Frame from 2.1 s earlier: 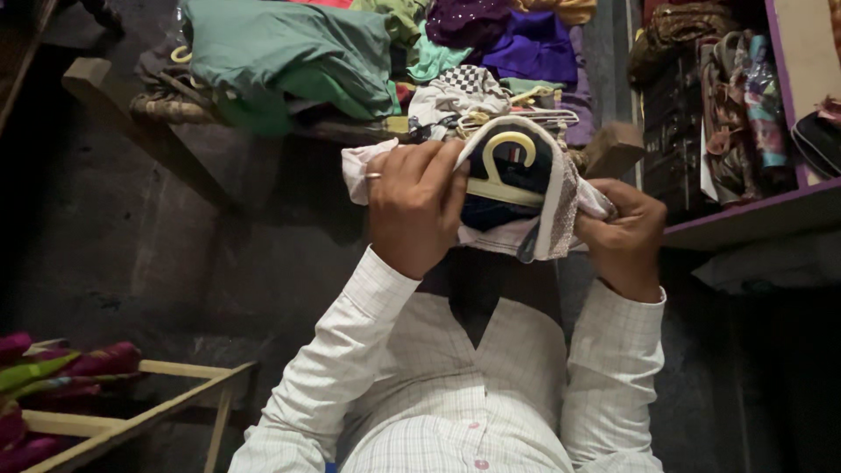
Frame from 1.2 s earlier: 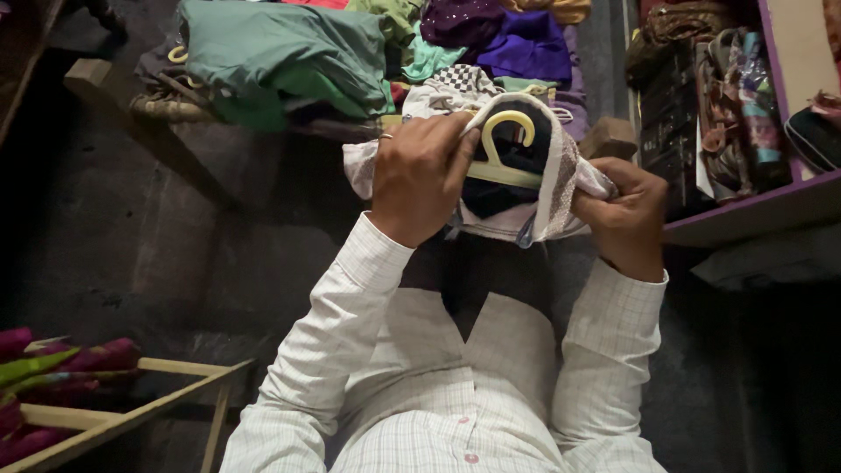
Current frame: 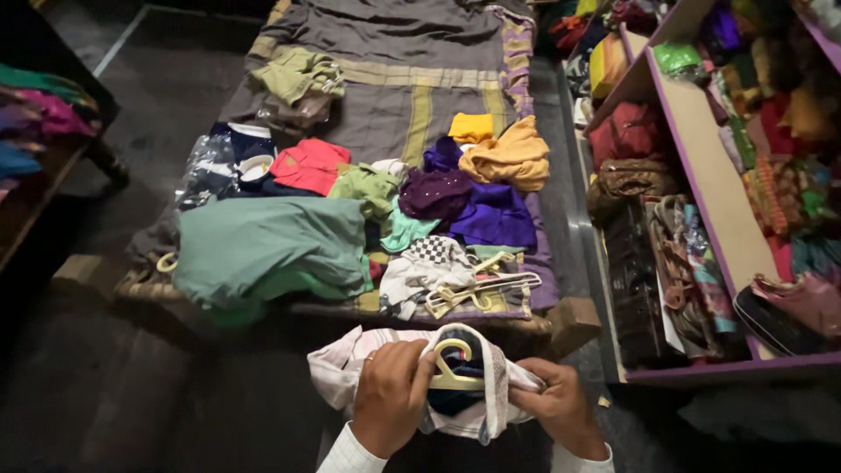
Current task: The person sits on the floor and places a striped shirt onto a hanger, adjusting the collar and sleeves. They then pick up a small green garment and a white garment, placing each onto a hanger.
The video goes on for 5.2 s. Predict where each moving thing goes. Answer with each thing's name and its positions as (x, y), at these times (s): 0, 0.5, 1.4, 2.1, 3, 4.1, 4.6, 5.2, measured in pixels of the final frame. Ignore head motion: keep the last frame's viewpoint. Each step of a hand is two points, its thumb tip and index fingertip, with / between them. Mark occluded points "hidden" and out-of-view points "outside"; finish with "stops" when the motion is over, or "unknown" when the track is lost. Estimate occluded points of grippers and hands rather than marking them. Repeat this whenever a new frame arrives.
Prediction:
pink striped shirt on a hanger: (447, 385) (465, 346) (482, 375) (471, 381) (482, 350) (448, 228) (434, 233) (391, 210)
left hand: (432, 358)/(428, 347) (447, 350)/(416, 293) (387, 353)/(397, 320) (408, 347)/(407, 331) (412, 336)/(411, 318) (398, 244)/(395, 218) (388, 231)/(385, 216) (348, 199)/(348, 192)
right hand: (507, 390)/(503, 375) (544, 354)/(539, 337) (570, 372)/(568, 355) (565, 389)/(561, 371) (568, 358)/(569, 324) (475, 306)/(491, 276) (408, 350)/(426, 320) (385, 349)/(406, 315)

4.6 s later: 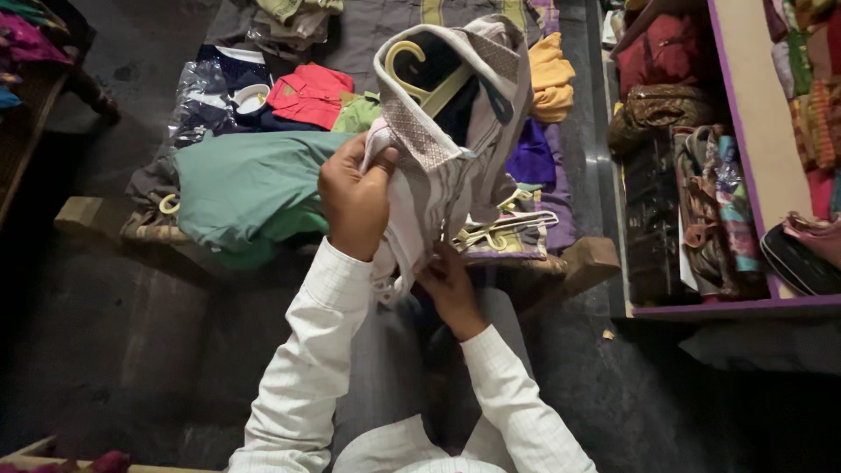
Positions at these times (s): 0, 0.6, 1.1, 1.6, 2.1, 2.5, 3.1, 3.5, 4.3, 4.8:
pink striped shirt on a hanger: (447, 151) (404, 124) (305, 143) (289, 173) (281, 164) stops
cream plastic clip hanger: (489, 226) (489, 226) (489, 226) (489, 226) (489, 226) (482, 211) (489, 213) (481, 192) (493, 189) (501, 179)
white thin hanger: (510, 226) (510, 226) (510, 226) (510, 226) (510, 226) (510, 226) (510, 226) (510, 226) (480, 227) (477, 235)
left hand: (394, 149)/(390, 132) (346, 110)/(345, 102) (236, 147)/(240, 150) (212, 194)/(207, 188) (319, 217)/(296, 206) (418, 274)/(408, 255) (426, 279)/(419, 260) (421, 279)/(415, 261) (448, 238)/(435, 222) (435, 244)/(430, 228)
right hand: (418, 273)/(436, 242) (395, 272)/(415, 238) (380, 294)/(399, 261) (370, 300)/(388, 267) (410, 272)/(421, 252) (454, 235)/(472, 227) (455, 237)/(466, 240) (476, 223)/(477, 218) (468, 245)/(472, 238) (469, 245)/(472, 236)

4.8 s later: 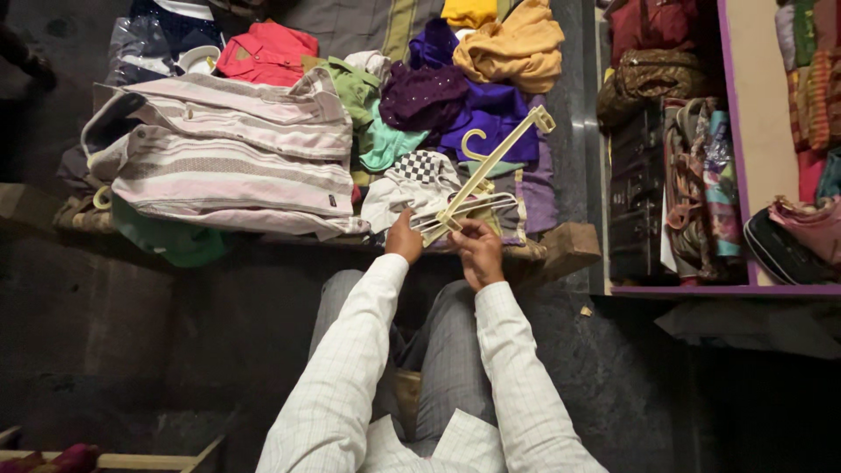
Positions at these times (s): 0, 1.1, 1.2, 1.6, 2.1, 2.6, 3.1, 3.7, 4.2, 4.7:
cream plastic clip hanger: (493, 162) (467, 231) (466, 236) (476, 223) (464, 208) (467, 203) (470, 207) (510, 210) (462, 229) (495, 212)
small light green garment: (352, 88) (352, 88) (352, 88) (352, 88) (352, 88) (359, 65) outside outside (373, 336) (370, 282)
left hand: (418, 224)/(412, 206) (434, 285)/(433, 275) (436, 283)/(434, 274) (404, 192)/(398, 183) (390, 136)/(385, 129) (383, 132)/(378, 114) (374, 11)/outside outside (365, 239)/(361, 202) (344, 263)/(309, 232)
right hand: (455, 231)/(459, 221) (432, 265)/(432, 257) (437, 263)/(436, 257) (445, 264)/(446, 263) (435, 271)/(435, 267) (434, 274)/(435, 264) (435, 269)/(434, 261) (459, 261)/(456, 251) (411, 273)/(428, 264) (442, 250)/(455, 241)

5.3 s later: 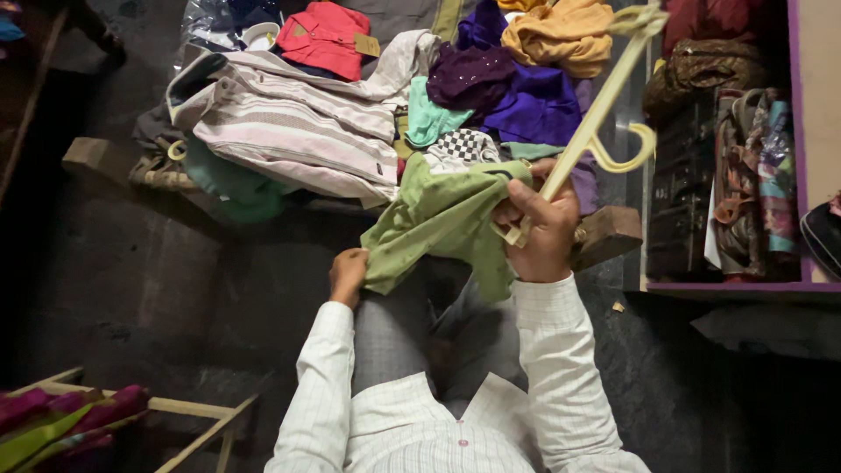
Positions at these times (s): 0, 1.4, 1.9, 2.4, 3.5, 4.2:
cream plastic clip hanger: (585, 131) (697, 117) (712, 103) (745, 114) (492, 138) (588, 185)
small light green garment: (444, 221) (486, 196) (487, 178) (437, 139) (507, 161) (507, 161)
cream patterned shorts: hidden hidden hidden hidden (421, 136) (465, 250)
left hand: (365, 248)/(363, 249) (426, 214)/(444, 206) (402, 145)/(432, 141) (282, 111)/(272, 80) (338, 86)/(314, 45) (377, 219)/(372, 204)
right hand: (516, 185)/(534, 170) (600, 160)/(628, 144) (613, 131)/(632, 123) (656, 118)/(674, 123) (493, 168)/(475, 177) (539, 250)/(544, 235)

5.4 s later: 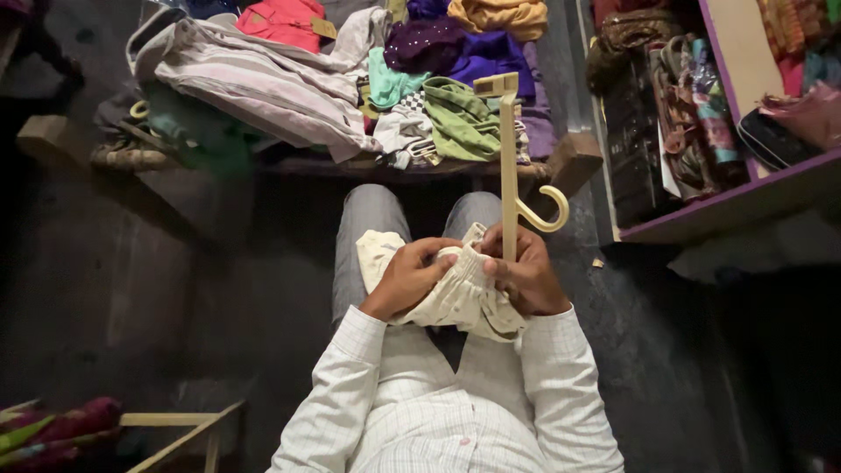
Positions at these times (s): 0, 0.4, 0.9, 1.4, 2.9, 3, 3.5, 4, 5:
cream plastic clip hanger: (509, 197) (506, 206) (545, 185) (558, 137) (546, 142) (542, 148) (495, 116) (516, 122) (526, 147)
cream patterned shorts: (447, 289) (452, 307) (460, 278) (467, 221) (466, 214) (466, 215) (459, 200) (448, 185) (447, 149)
left hand: (455, 259)/(459, 248) (446, 260)/(448, 261) (422, 214)/(427, 216) (435, 164)/(442, 165) (445, 182)/(450, 178) (448, 182)/(451, 179) (459, 173)/(457, 133) (432, 149)/(431, 135) (447, 95)/(452, 81)
right hand: (486, 264)/(486, 247) (484, 283)/(482, 266) (509, 260)/(508, 239) (510, 200)/(518, 189) (525, 179)/(509, 171) (514, 182)/(498, 177) (490, 153)/(474, 138) (506, 160)/(493, 155) (523, 176)/(511, 183)

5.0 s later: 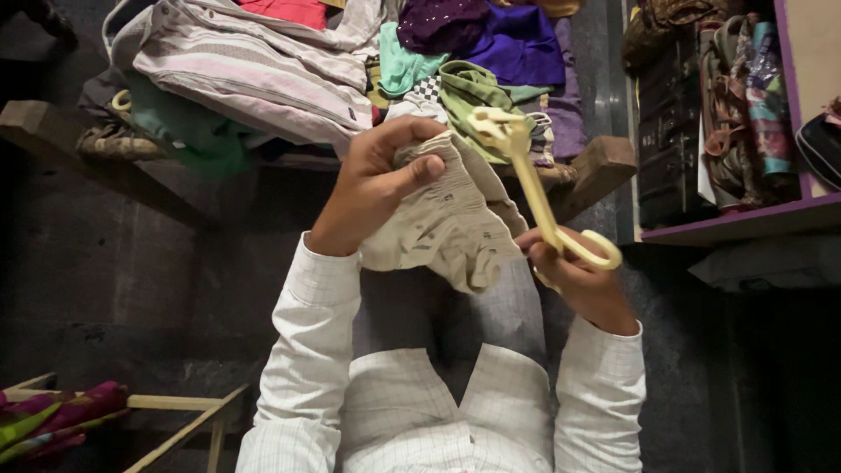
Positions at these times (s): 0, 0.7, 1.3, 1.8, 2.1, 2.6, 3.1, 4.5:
cream plastic clip hanger: (539, 210) (593, 240) (557, 250) (540, 248) (533, 246) (553, 245) (540, 251) (506, 238)
cream patterned shorts: (444, 217) (453, 217) (451, 231) (457, 233) (446, 227) (468, 219) (466, 228) (448, 233)
left hand: (444, 165)/(452, 143) (464, 173)/(476, 151) (474, 193)/(494, 168) (491, 186)/(496, 163) (512, 200)/(510, 179) (462, 213)/(461, 152) (451, 189)/(449, 170) (467, 211)/(479, 193)
right hand: (532, 248)/(519, 248) (584, 270)/(566, 258) (566, 285)/(547, 275) (546, 277)/(528, 270) (542, 273)/(526, 265) (554, 271)/(543, 259) (546, 277)/(534, 271) (519, 260)/(510, 259)

